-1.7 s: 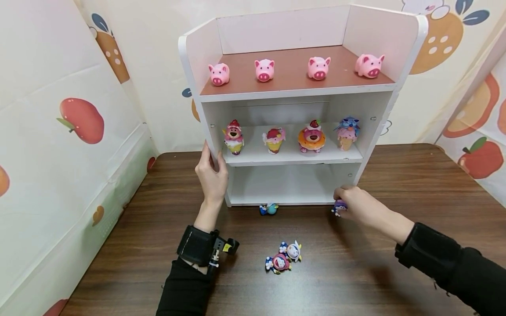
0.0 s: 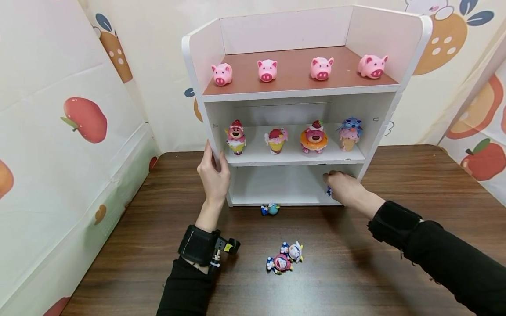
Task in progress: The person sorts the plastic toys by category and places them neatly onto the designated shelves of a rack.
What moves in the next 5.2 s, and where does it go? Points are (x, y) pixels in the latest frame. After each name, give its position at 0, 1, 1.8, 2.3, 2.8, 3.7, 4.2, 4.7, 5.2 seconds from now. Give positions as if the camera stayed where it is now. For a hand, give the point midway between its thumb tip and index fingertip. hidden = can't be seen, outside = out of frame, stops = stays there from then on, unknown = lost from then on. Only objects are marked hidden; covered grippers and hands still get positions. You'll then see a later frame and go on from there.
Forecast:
white-hat small figurine: (293, 251) (293, 251) (293, 251) (293, 251) (298, 249) (319, 233) (315, 215) (305, 198) (301, 191)
right hand: (333, 187) (319, 222) (300, 249) (294, 251) (302, 251) (323, 235) (317, 216) (307, 198) (306, 191)

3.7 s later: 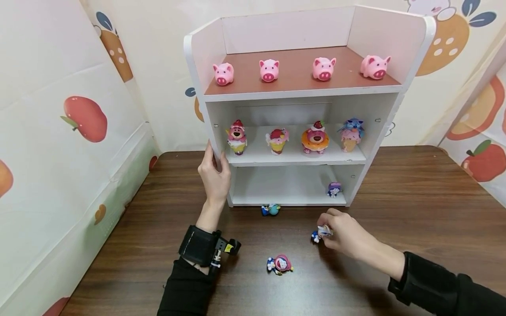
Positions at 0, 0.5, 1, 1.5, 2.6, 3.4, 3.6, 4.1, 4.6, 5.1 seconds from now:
white-hat small figurine: (320, 233) (316, 215) (306, 198) (302, 192) (302, 189) stops
right hand: (324, 236) (318, 217) (308, 199) (307, 191) (303, 188) (319, 183) (332, 174) (368, 153) (375, 141) (371, 143)

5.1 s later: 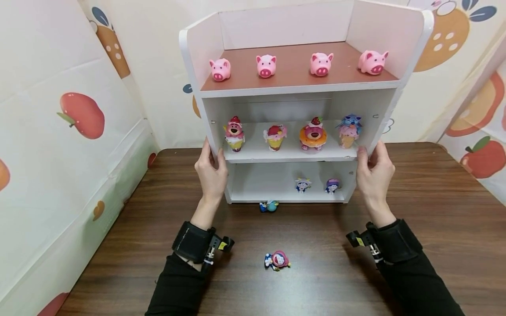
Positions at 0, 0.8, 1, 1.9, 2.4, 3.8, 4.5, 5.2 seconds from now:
teal-hat small figurine: (269, 206) (269, 206) (269, 206) (269, 206) (271, 207) (274, 212) (272, 190) (274, 186)
left hand: (216, 141) (211, 148) (222, 161) (264, 199) (270, 201) (276, 212) (274, 191) (276, 189)

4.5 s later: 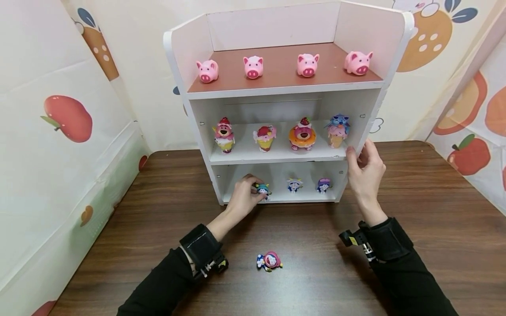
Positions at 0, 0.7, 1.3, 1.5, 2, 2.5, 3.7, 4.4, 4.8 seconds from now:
pink-hat small figurine: (270, 261) (270, 261) (270, 261) (270, 261) (270, 261) (270, 261) (280, 263) (276, 249) (273, 239)
left hand: (265, 191) (267, 189) (267, 186) (267, 185) (258, 182) (277, 219) (276, 274) (275, 257) (278, 242)

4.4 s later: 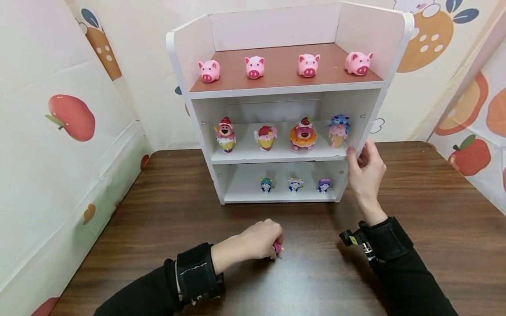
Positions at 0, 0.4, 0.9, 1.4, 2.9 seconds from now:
pink-hat small figurine: (277, 248) (273, 238) (269, 238) (262, 227) (241, 184)
left hand: (275, 256) (279, 241) (273, 240) (265, 227) (240, 186)

